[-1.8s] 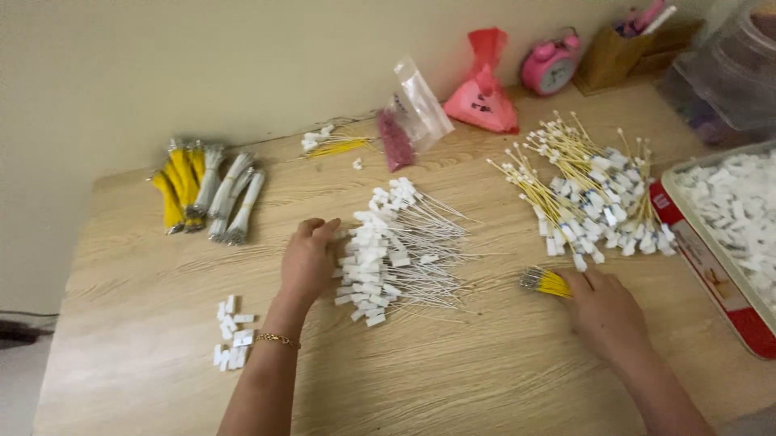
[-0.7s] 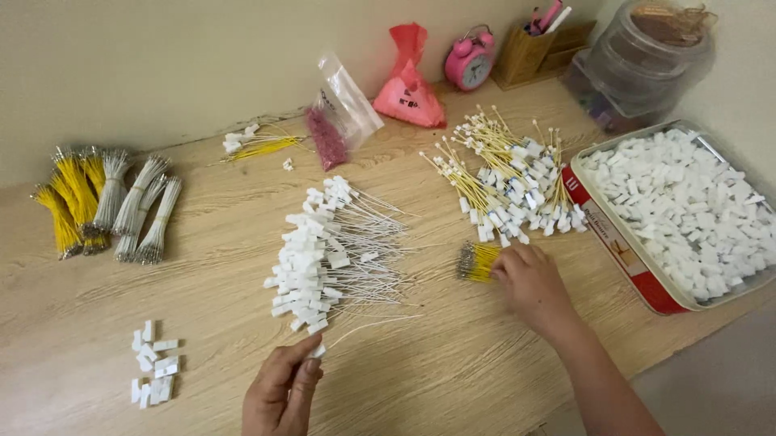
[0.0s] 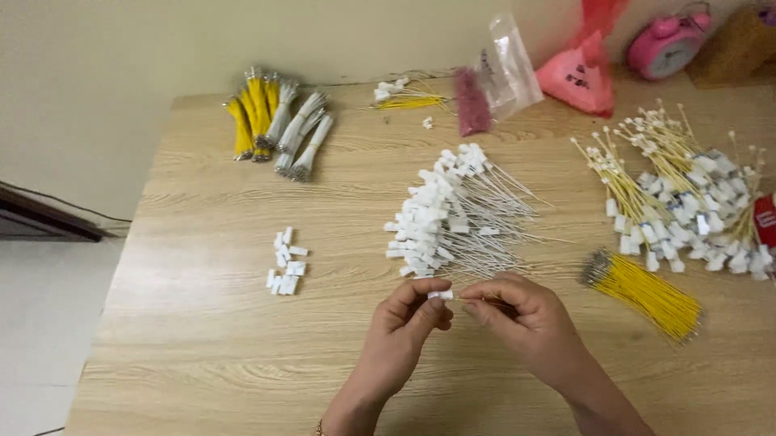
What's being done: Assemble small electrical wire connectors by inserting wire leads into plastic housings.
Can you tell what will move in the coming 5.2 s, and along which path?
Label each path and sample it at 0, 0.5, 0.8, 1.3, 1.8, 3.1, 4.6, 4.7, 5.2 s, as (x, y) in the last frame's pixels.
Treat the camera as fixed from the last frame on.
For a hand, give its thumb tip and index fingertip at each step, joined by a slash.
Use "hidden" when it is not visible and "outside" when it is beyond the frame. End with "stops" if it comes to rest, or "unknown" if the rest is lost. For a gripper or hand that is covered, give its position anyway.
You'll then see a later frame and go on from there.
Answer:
white connector with white lead: (441, 296) (443, 301) (443, 303) (443, 305) (442, 309) (429, 347) stops
few yellow wire leads: (483, 299) (487, 302) (488, 303) (481, 308) (474, 309) (505, 290) (464, 299) (464, 300) (480, 310)
left hand: (440, 299)/(450, 287) (429, 298)/(441, 288) (426, 296)/(443, 293) (423, 298)/(439, 295) (425, 301)/(438, 297) (425, 273)/(435, 257) (429, 301)/(435, 288) (426, 300)/(433, 284) (430, 308)/(439, 301)
right hand: (475, 308)/(470, 300) (474, 312)/(476, 299) (474, 313)/(477, 298) (470, 315)/(465, 303) (467, 316)/(474, 305) (494, 296)/(492, 286) (468, 306)/(474, 296) (469, 307)/(474, 297) (464, 318)/(463, 308)

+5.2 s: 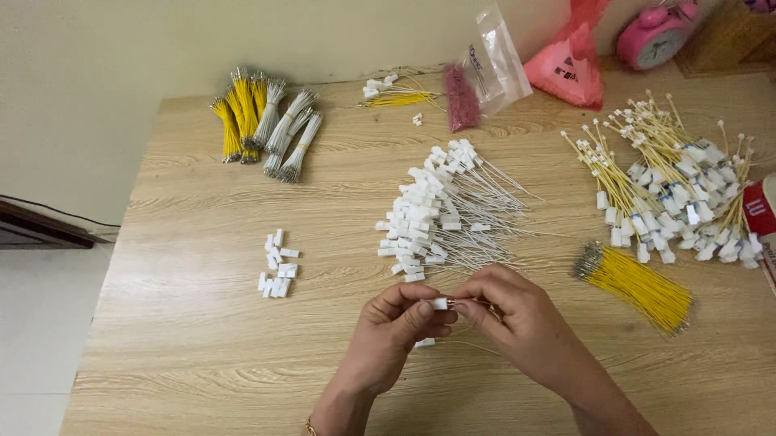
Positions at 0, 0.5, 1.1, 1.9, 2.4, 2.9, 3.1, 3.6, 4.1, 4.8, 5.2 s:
white connector with white lead: (438, 304) (438, 321) (423, 334) stops
white connector with white lead: hidden hidden hidden hidden hidden (425, 279) (434, 288) (438, 294) (438, 299) (437, 314) (432, 317)
few yellow wire leads: (475, 303) (464, 320) hidden hidden hidden hidden hidden hidden hidden hidden hidden
small bunch of yellow wire leads: hidden hidden hidden (681, 261) (605, 260) (480, 276) (470, 281) (473, 289) (461, 294) (458, 311) (497, 284)
left hand: (426, 303)/(435, 296) (430, 322)/(436, 318) (421, 325)/(418, 314) (424, 280)/(428, 265) (417, 269)/(419, 258) (426, 282)/(427, 272) (426, 292)/(433, 281) (428, 294)/(434, 287) (428, 299)/(435, 294) (427, 317)/(433, 315) (425, 322)/(424, 316)
right hand: (459, 311)/(458, 302) (452, 325)/(457, 321) (606, 270)/(613, 260) (682, 260)/(686, 253) (603, 268)/(599, 258) (471, 286)/(468, 276) (460, 292)/(461, 278) (459, 299)/(463, 290) (452, 302)/(456, 299) (446, 319)/(450, 316) (487, 281)/(478, 286)

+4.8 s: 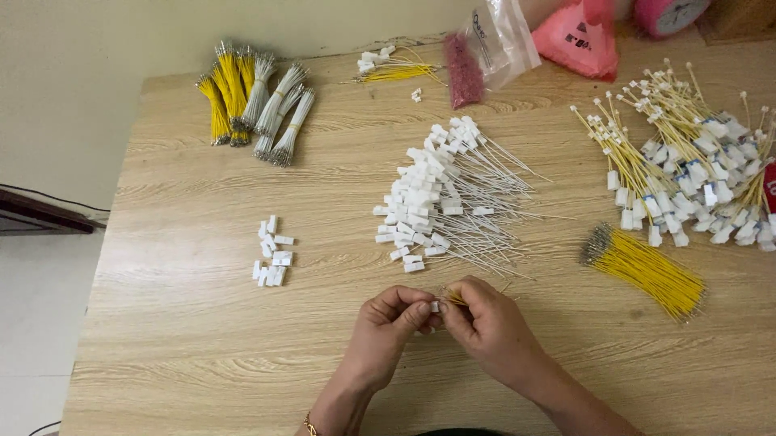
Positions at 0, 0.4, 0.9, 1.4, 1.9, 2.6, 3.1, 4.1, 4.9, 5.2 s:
white connector with white lead: hidden hidden hidden hidden (429, 277) (433, 283) (432, 284) hidden (422, 306) (422, 306)
small bunch of yellow wire leads: (457, 300) (499, 272) (523, 258) (504, 266) (470, 276) (471, 282) (467, 283) (519, 261) (500, 267) (471, 275)
left hand: (425, 307)/(432, 304) (423, 311)/(423, 306) (424, 251)/(422, 238) (418, 255)/(426, 242) (429, 287)/(434, 272) (431, 288)/(432, 272) (432, 289)/(435, 275) (433, 294)/(437, 279) (438, 261)/(442, 251) (423, 268)/(437, 263)
right hand: (445, 309)/(450, 305) (488, 269)/(479, 274) (503, 266)/(498, 262) (485, 276)/(478, 270) (461, 284)/(460, 271) (460, 295)/(463, 281) (456, 291)/(460, 283) (505, 261)/(501, 258) (480, 274)/(476, 266) (467, 282)/(468, 271)

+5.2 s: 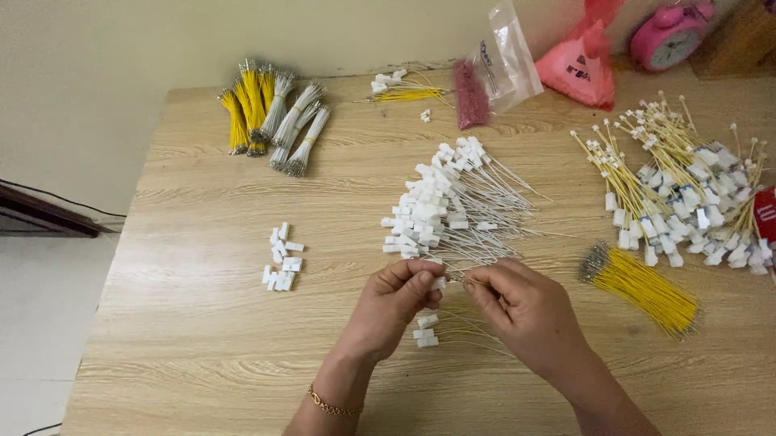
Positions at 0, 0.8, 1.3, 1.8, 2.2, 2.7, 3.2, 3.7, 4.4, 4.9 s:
white connector with white lead: (438, 282) (443, 295) (442, 301) (433, 303) (433, 307) (426, 301) (426, 301) (426, 301) hidden hidden
white connector with white lead: hidden hidden hidden hidden hidden hidden hidden (417, 270) (433, 289) (442, 294)
small bunch of yellow wire leads: (475, 282) (468, 290) (468, 299) (454, 303) (451, 305) (492, 269) (482, 279) (466, 278) (455, 290) (463, 294)
left hand: (429, 276)/(442, 271) (436, 288)/(447, 286) (438, 294)/(447, 295) (428, 295)/(433, 287) (426, 298)/(432, 293) (408, 252)/(402, 237) (413, 246)/(401, 226) (408, 264)/(411, 258) (420, 276)/(428, 281) (433, 283)/(438, 287)
right hand: (471, 289)/(472, 279) (463, 298)/(465, 293) (456, 306)/(460, 299) (447, 309)/(452, 307) (445, 310)/(449, 307) (483, 277)/(483, 267) (470, 285)/(468, 276) (457, 287)/(456, 276) (451, 299)/(453, 287) (458, 300)/(461, 294)

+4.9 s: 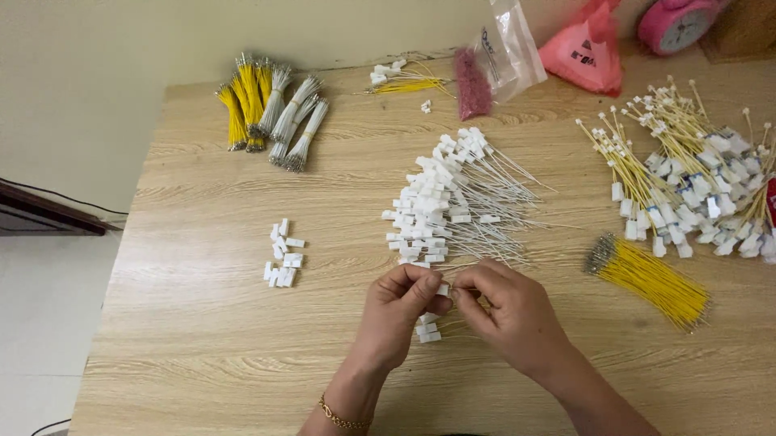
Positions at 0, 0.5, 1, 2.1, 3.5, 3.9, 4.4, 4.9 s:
bunch of yellow wire leads: hidden hidden hidden (679, 214) (480, 276) (478, 278) (470, 282) (456, 291)
left hand: (433, 278)/(438, 282) (439, 280)/(443, 284) (468, 320)/(460, 298) (428, 281)/(423, 263) (436, 280)/(443, 279) (414, 269)/(432, 272) (415, 272)/(432, 277) (419, 282)/(429, 285)
right hand: (458, 295)/(462, 289) (459, 295)/(463, 290) (626, 268)/(639, 253) (686, 238)/(690, 219) (462, 287)/(457, 280) (465, 288)/(466, 281) (457, 293)/(456, 287) (448, 295)/(449, 293)

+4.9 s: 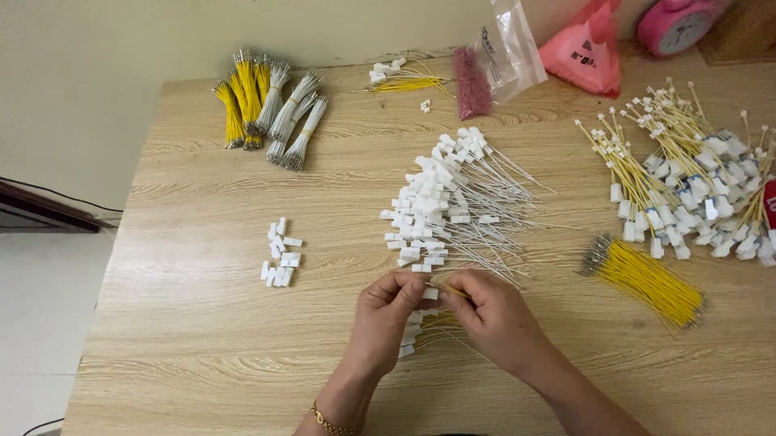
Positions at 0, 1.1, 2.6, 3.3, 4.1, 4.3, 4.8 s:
white connector with white lead: hidden hidden hidden hidden hidden (423, 251) (430, 278)
bunch of yellow wire leads: (455, 291) (477, 279) (469, 290) (459, 284) (507, 259) (502, 263) (473, 278)
left hand: (418, 281)/(427, 285) (419, 280)/(417, 272) (427, 292)/(433, 281) (422, 295)/(429, 286) (421, 246)/(417, 239) (426, 254)/(421, 246) (427, 282)/(433, 273)
right hand: (447, 294)/(448, 292) (458, 288)/(456, 283) (458, 298)/(457, 285) (453, 290)/(452, 293) (492, 270)/(488, 265) (483, 273)/(478, 267) (466, 287)/(462, 273)

